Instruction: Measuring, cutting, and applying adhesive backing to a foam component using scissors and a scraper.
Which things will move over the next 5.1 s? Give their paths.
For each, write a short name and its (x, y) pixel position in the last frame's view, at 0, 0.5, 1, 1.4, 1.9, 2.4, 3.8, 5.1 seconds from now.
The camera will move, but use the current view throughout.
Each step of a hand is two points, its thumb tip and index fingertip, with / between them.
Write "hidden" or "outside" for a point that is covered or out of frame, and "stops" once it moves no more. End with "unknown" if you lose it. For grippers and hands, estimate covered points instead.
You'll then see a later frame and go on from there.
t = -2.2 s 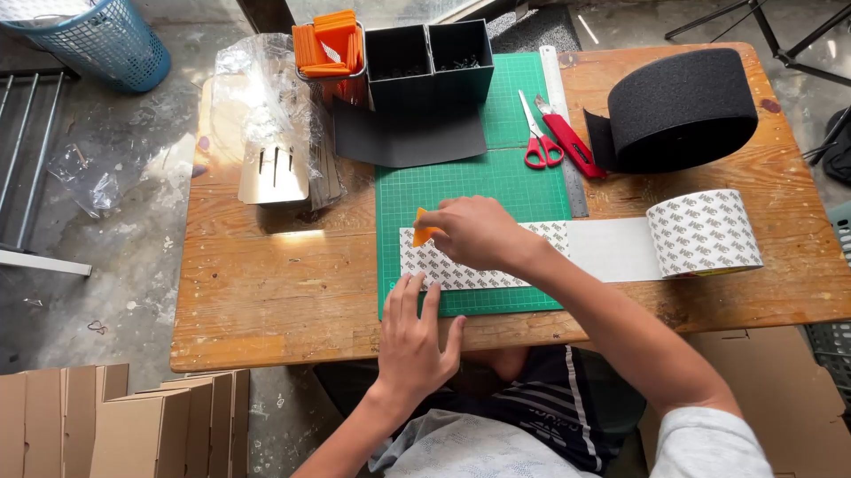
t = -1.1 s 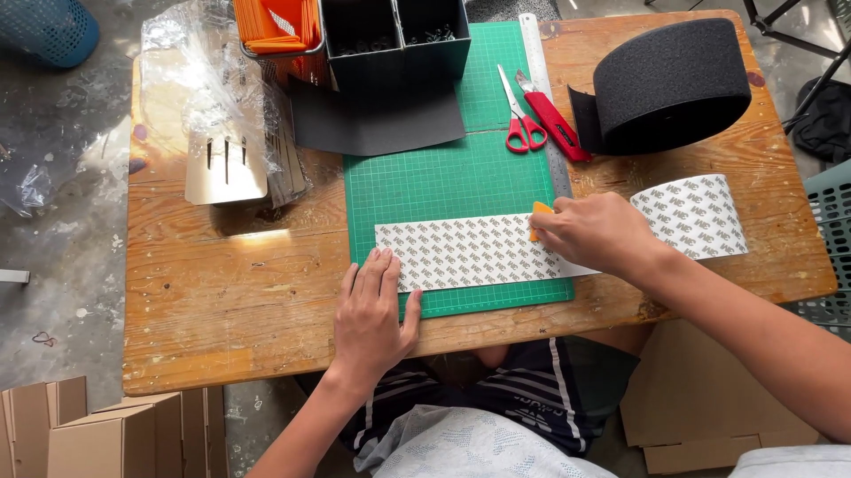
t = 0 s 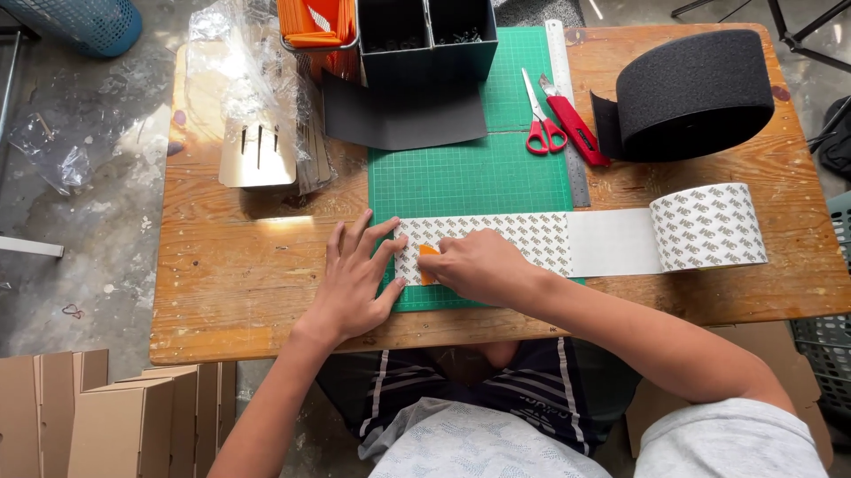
orange plastic scraper: (429, 258) (557, 259) (457, 267) (461, 268) (562, 275) (496, 277) (452, 267) (479, 246)
left hand: (402, 281)/(407, 244) (399, 282)/(405, 247) (396, 284)/(405, 244) (395, 281)/(404, 244) (395, 280)/(404, 246) (391, 284)/(403, 242) (549, 350)/(534, 290) (575, 328)/(537, 257)
right hand: (437, 271)/(436, 271) (568, 273)/(566, 272) (468, 281)/(460, 277) (469, 282)/(467, 277) (569, 286)/(576, 284) (504, 292)/(501, 282) (477, 273)/(466, 278) (482, 254)/(481, 250)

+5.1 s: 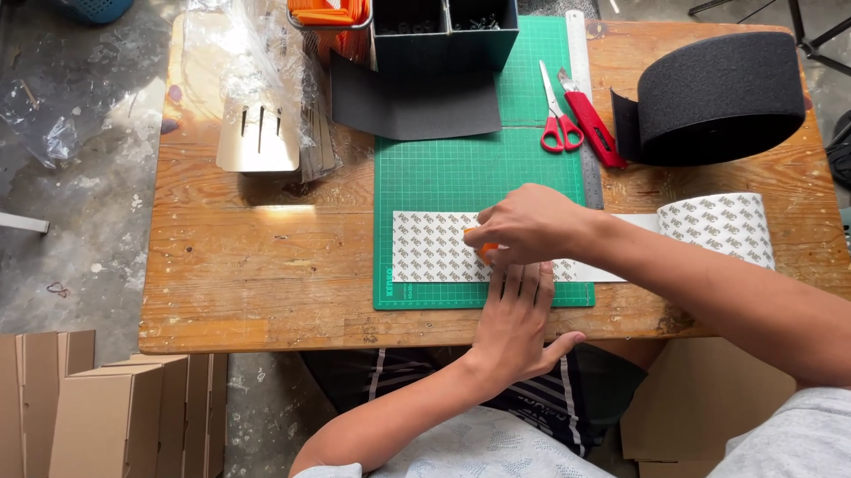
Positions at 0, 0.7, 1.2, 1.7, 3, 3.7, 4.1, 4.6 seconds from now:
orange plastic scraper: (487, 244) (499, 225) (500, 219) (494, 225) (496, 207) (501, 203) (503, 205) (490, 245)
left hand: (584, 335)/(548, 260) (583, 335)/(547, 265) (573, 332)/(550, 274) (588, 334)/(550, 260) (573, 330)/(561, 276) (572, 332)/(559, 279) (575, 333)/(562, 277) (575, 328)/(554, 268)
right hand: (490, 253)/(488, 249) (480, 254)/(480, 253) (459, 274)/(454, 274) (493, 244)/(506, 231) (488, 252)/(499, 255) (489, 251)/(500, 252) (493, 264)/(500, 258) (477, 240)/(485, 232)

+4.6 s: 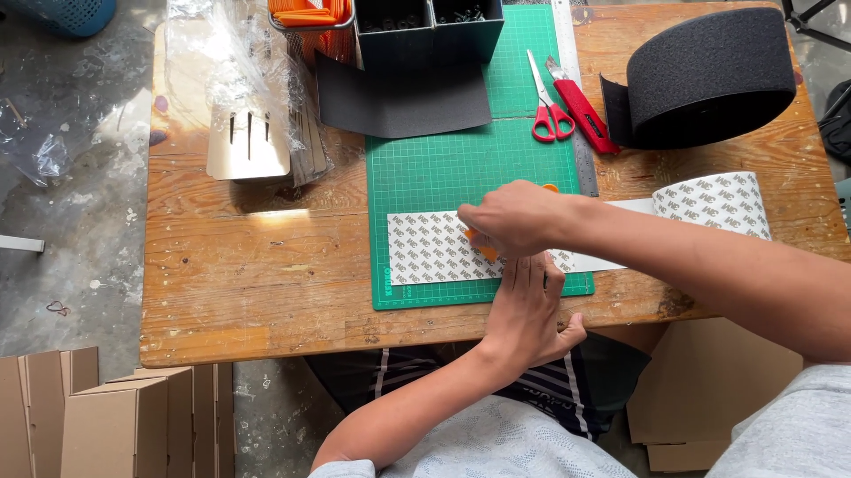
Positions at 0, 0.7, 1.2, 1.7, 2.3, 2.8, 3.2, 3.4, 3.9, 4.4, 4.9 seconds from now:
orange plastic scraper: (485, 240) (501, 230) (458, 262) (447, 261) (374, 285) (426, 275) (454, 278) (544, 265) (540, 255) (418, 242) (563, 242)
left hand: (575, 319)/(550, 260) (573, 319)/(553, 293) (560, 310)/(534, 274) (550, 305)/(526, 278) (539, 316)/(526, 255) (431, 307)/(425, 284) (433, 302)/(424, 287) (432, 303)/(423, 288) (435, 308)/(428, 284) (415, 279)/(415, 268) (416, 282)/(416, 272)
right hand: (473, 237)/(481, 228) (463, 280)/(471, 280) (457, 258)/(449, 252) (535, 282)/(530, 236) (397, 290)/(384, 287) (446, 299)/(434, 293) (462, 303)/(462, 292) (542, 288)/(548, 278) (544, 276)/(543, 270) (429, 267)/(416, 262) (568, 260)/(563, 253)

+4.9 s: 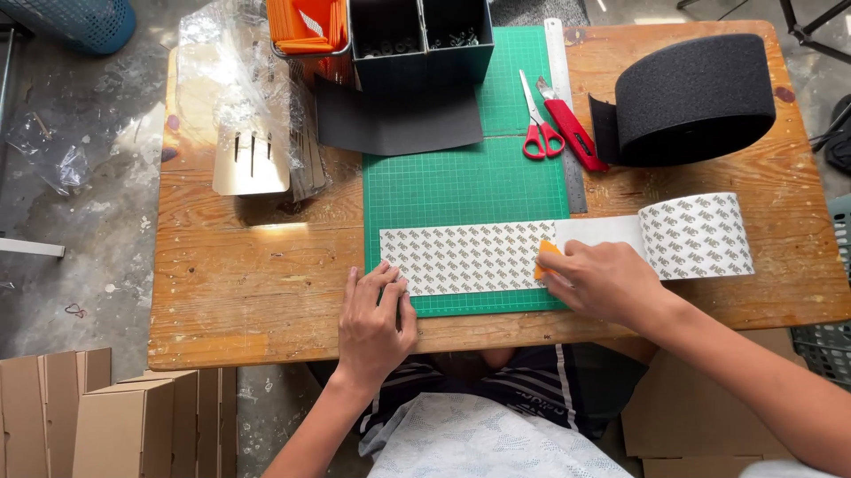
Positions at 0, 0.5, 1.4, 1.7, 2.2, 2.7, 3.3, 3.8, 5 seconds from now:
orange plastic scraper: (548, 256) (467, 227) (562, 224) (535, 215) (437, 227) (380, 223) (377, 283) (415, 266) (443, 195)
red utility knife: (570, 129) (570, 129) (570, 129) (570, 129) (570, 129) (570, 129) (570, 129) (570, 129) (545, 96)
left hand: (405, 293)/(405, 284) (406, 277)/(405, 265) (398, 271)/(397, 262) (412, 277)/(418, 261) (522, 321)/(508, 264) (525, 322)/(511, 281) (514, 321)/(500, 293) (473, 300)/(472, 271) (546, 263)/(552, 257)
right hand: (553, 273)/(548, 266) (474, 249)/(469, 240) (557, 244)/(563, 236) (539, 240)/(538, 233) (437, 245)/(443, 243) (380, 236)/(389, 233) (392, 302)/(390, 297) (419, 282)/(406, 264) (562, 127)/(572, 108)

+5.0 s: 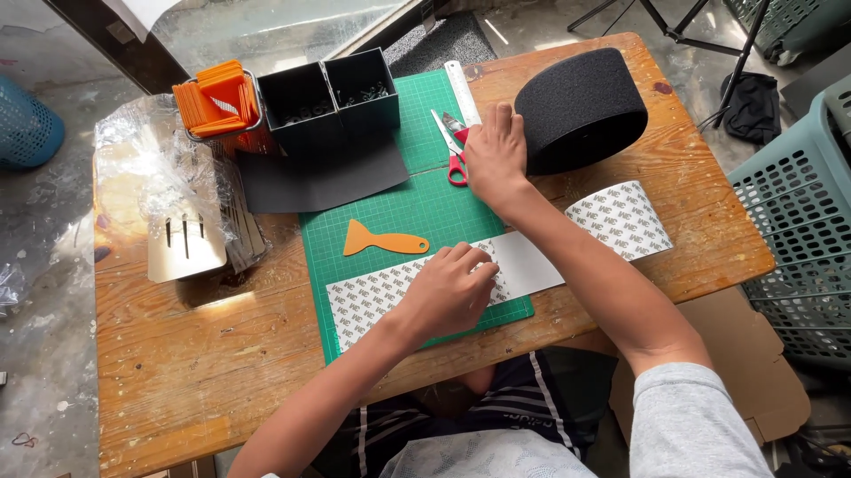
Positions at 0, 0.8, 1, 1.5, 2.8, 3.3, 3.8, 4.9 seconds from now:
red utility knife: (460, 133) (485, 179) (503, 194) (505, 192) (510, 176) (513, 184) (550, 376) (553, 364)
steel ruler: (467, 109) (467, 109) (467, 109) (467, 109) (474, 139) (479, 143) (495, 299) (508, 302)
left hand: (488, 283)/(492, 277) (479, 285)/(491, 274) (479, 284)/(489, 275) (477, 285)/(488, 274) (475, 284)/(487, 271) (476, 284)/(489, 271) (480, 281)/(484, 259) (472, 286)/(494, 269)
right hand: (480, 156)/(486, 139) (484, 201)/(504, 190) (493, 206)/(527, 199) (491, 207)/(525, 200) (479, 207)/(513, 199) (505, 202)/(510, 200) (519, 381)/(519, 383) (525, 357)/(535, 365)

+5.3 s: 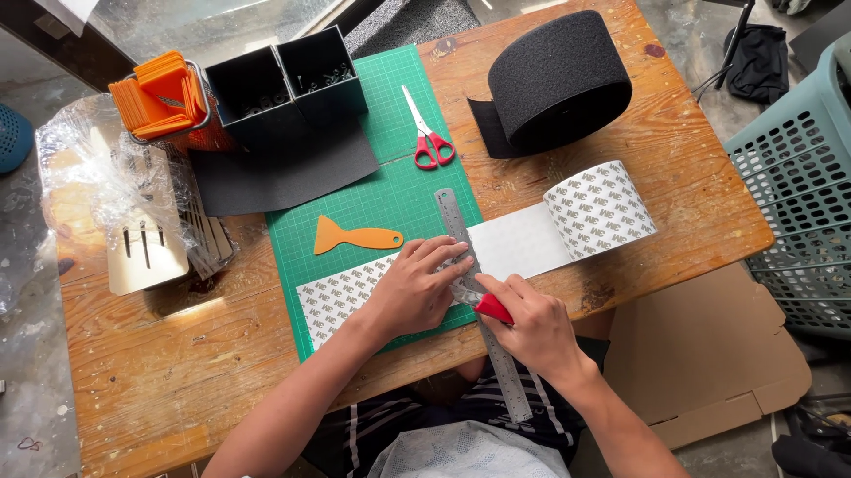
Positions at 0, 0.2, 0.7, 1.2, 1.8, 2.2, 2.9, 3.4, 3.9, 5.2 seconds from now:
red utility knife: (491, 308) (487, 312) (487, 314) (501, 329) (494, 337) (495, 336) (494, 335) (494, 335) (498, 330) (477, 261)
right hand: (477, 309)/(480, 282) (478, 314)/(478, 286) (480, 318)/(479, 289) (488, 330)/(491, 308) (486, 342)/(486, 301) (489, 340)/(487, 301) (485, 342)/(487, 302) (485, 340)/(487, 301) (489, 337)/(494, 305) (480, 291)/(483, 243)

